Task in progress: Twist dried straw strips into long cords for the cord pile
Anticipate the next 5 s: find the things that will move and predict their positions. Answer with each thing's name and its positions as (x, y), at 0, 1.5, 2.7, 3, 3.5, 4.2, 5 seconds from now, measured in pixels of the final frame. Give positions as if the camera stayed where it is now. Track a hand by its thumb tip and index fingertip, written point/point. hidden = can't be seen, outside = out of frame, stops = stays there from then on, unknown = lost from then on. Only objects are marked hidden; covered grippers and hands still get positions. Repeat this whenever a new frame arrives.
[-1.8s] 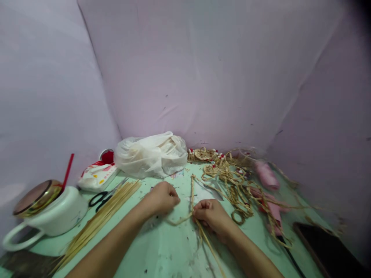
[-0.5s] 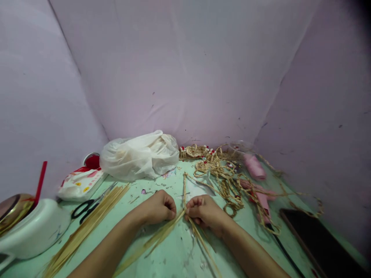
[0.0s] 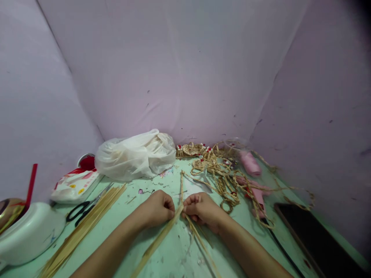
dried straw strip: (158, 241) (158, 246) (164, 246) (164, 246) (160, 247) hidden hidden
left hand: (171, 215)/(174, 217) (182, 215)/(179, 220) (179, 211)/(179, 215) (180, 208)/(179, 211) (179, 213)/(176, 223) (180, 219)/(181, 225) (180, 214)/(177, 213)
right hand: (185, 212)/(183, 213) (186, 215)/(184, 208) (186, 221)/(184, 228) (183, 207)/(182, 208) (181, 210)/(184, 214) (184, 211)/(183, 210) (185, 214)/(185, 213)

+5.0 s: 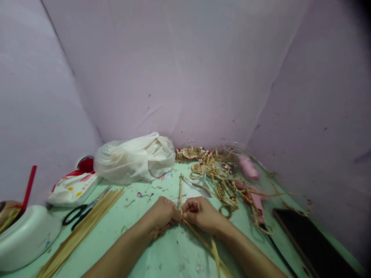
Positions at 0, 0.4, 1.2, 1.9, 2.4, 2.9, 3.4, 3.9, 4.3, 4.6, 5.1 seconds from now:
dried straw strip: hidden hidden hidden hidden hidden hidden (88, 239) (138, 258) (143, 255) (150, 260) (160, 256)
left hand: (179, 218)/(176, 218) (178, 217)/(172, 217) (175, 219)/(175, 221) (129, 191)/(131, 192) (116, 197)/(117, 197) (116, 197)/(118, 197) (119, 200)/(120, 202) (162, 226)/(158, 226) (171, 223)/(169, 226) (174, 221)/(172, 231) (175, 220)/(175, 228)
right hand: (184, 219)/(184, 217) (185, 224)/(183, 229) (177, 217)/(178, 222) (176, 215)/(180, 222) (174, 215)/(181, 224) (176, 215)/(181, 224) stops

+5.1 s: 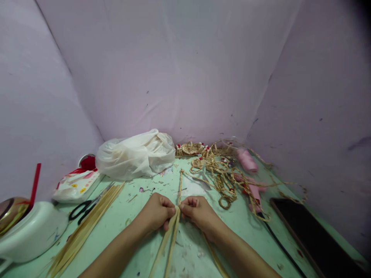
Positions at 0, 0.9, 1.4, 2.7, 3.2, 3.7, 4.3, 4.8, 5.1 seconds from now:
left hand: (177, 211)/(177, 219) (176, 212)/(175, 217) (180, 213)/(177, 214) (181, 213)/(179, 215) (178, 213)/(180, 216) (179, 211)/(177, 214) (173, 218)/(172, 228) unknown
right hand: (180, 207)/(181, 212) (179, 208)/(180, 212) (181, 209)/(182, 211) (187, 212)/(188, 216) (183, 228)/(177, 229) (179, 206)/(181, 215) (179, 212)/(180, 215) (180, 215)/(182, 210) (180, 215)/(181, 210)

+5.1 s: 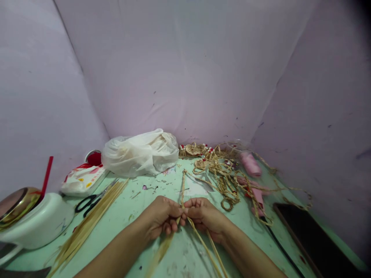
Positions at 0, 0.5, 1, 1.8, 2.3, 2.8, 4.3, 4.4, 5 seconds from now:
partly braided straw cord: (182, 203) (183, 204) (181, 205) (181, 208) (179, 211) (182, 212) (178, 219) stops
left hand: (185, 211)/(185, 217) (181, 217)/(180, 219) (178, 219)/(178, 221) (181, 221)/(177, 226) (177, 224)/(176, 229) (184, 231)/(184, 231) (180, 224)/(174, 227) (180, 224)/(174, 226) (176, 229)/(175, 236)
right hand: (183, 213)/(184, 209) (189, 218)/(188, 222) (185, 229)/(185, 236) (183, 219)/(185, 224) (182, 218)/(182, 217) (183, 221)/(184, 218) (186, 225)/(187, 231) (188, 216)/(189, 219) (184, 224)/(186, 229)

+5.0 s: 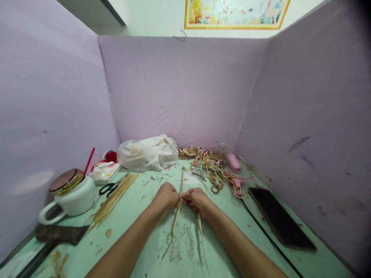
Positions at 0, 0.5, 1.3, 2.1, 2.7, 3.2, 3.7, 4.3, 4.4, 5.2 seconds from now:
right hand: (184, 198)/(186, 200) (185, 200)/(185, 199) (187, 201)/(185, 202) (190, 193)/(188, 197) (184, 200)/(184, 202) (186, 201)/(184, 200) (186, 202)/(185, 200) (186, 203)/(186, 200) (187, 204)/(187, 200) (179, 212)/(176, 211)

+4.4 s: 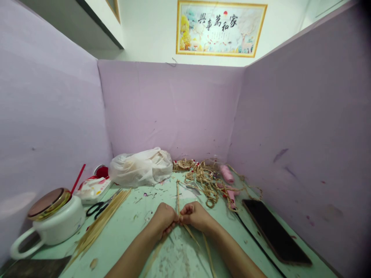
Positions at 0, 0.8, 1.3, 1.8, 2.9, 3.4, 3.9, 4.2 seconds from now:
left hand: (177, 220)/(177, 223) (174, 220)/(171, 222) (173, 219)/(171, 219) (173, 220)/(171, 219) (175, 221)/(171, 222) (172, 224)/(173, 228) (184, 236)/(184, 236) (175, 215)/(178, 213)
right hand: (181, 222)/(181, 218) (173, 232)/(170, 231) (170, 243)/(165, 240) (172, 245)/(167, 246) (179, 219)/(178, 220) (180, 221)/(181, 221) stops

